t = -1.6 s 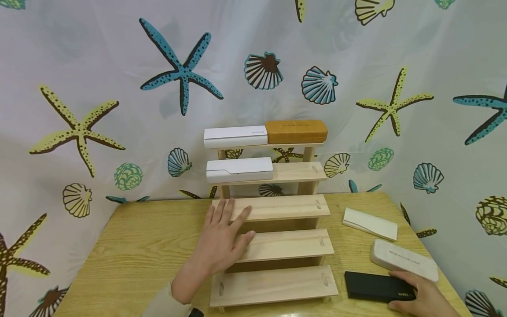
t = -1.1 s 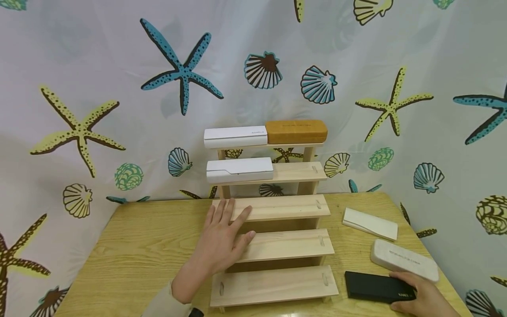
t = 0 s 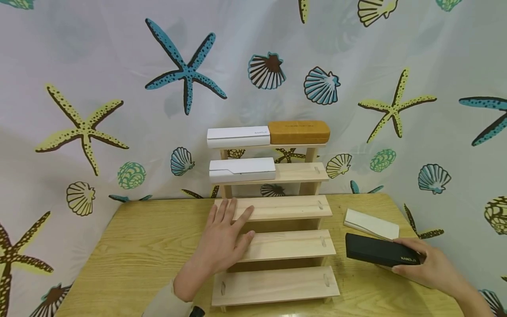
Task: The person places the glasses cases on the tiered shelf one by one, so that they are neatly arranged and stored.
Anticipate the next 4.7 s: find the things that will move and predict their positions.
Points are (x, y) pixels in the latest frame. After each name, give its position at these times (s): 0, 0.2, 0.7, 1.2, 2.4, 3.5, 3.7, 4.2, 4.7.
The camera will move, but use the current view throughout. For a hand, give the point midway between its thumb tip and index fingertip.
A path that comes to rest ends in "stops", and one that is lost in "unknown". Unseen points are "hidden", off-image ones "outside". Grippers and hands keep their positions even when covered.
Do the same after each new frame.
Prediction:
black glasses case: (382, 251) (380, 234) (368, 200) (348, 180) (312, 166) (307, 167) stops
right hand: (365, 243) (365, 227) (355, 196) (334, 178) (302, 164) (297, 165) stops

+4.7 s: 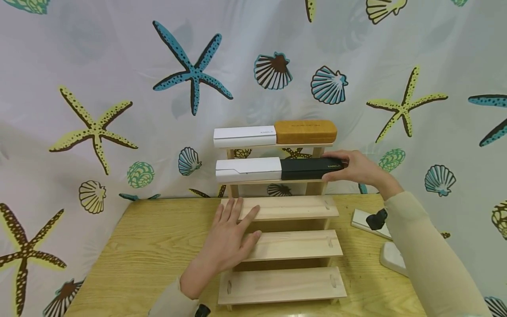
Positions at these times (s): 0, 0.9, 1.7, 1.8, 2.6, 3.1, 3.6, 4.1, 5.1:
rounded light gray glasses case with lettering: (394, 259) (394, 259) (394, 259) (394, 259) (411, 264) (404, 253) (390, 238) (365, 222) (305, 206)
left hand: (246, 212) (245, 217) (250, 244) stops
right hand: (304, 165) (375, 209) (397, 243) (397, 245) (395, 254) (391, 244) (378, 230) (356, 215) (299, 201)

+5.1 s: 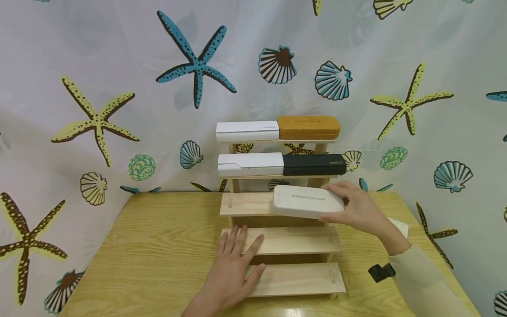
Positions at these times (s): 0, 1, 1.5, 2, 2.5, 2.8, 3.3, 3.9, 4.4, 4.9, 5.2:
rounded light gray glasses case with lettering: (308, 202) (267, 201) (259, 201) stops
cream folding glasses case: (399, 227) (399, 227) (399, 227) (399, 227) (399, 227) (399, 227) (399, 227) (399, 227) (384, 224) stops
right hand: (300, 197) (264, 195) (255, 194) (254, 193) (257, 192) (273, 186) (322, 192) (360, 204) (367, 213) (367, 217) (368, 219)

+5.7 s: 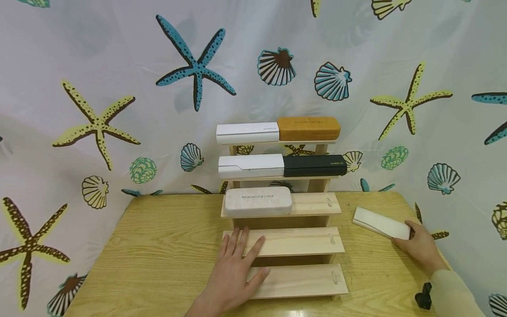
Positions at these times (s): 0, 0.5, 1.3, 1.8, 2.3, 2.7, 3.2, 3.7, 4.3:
cream folding glasses case: (381, 224) (380, 223) (382, 212) (384, 207) (371, 205) (350, 205) (332, 204) (324, 204) hidden
right hand: (372, 222) (368, 225) (370, 214) (373, 206) (361, 202) (344, 200) (330, 197) (321, 196) unknown

